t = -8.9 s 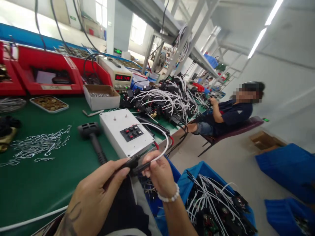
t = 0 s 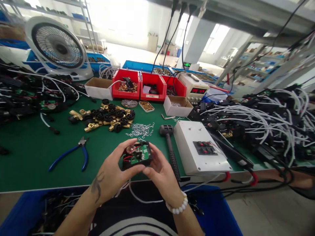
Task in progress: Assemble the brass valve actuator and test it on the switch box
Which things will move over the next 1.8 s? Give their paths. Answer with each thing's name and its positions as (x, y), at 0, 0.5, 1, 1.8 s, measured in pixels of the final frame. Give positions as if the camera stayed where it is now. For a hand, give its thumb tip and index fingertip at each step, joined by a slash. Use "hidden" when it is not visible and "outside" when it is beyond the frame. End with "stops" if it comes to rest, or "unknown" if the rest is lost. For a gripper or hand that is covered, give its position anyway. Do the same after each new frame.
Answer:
black valve actuator with white cable and plug: (137, 155) (159, 169) (161, 171) (163, 170)
left hand: (143, 161)/(134, 141) (169, 194)/(157, 149) (166, 201)/(157, 151) (142, 165)/(146, 168)
right hand: (142, 167)/(147, 144) (164, 192)/(164, 151) (166, 196)/(166, 151) (165, 194)/(163, 152)

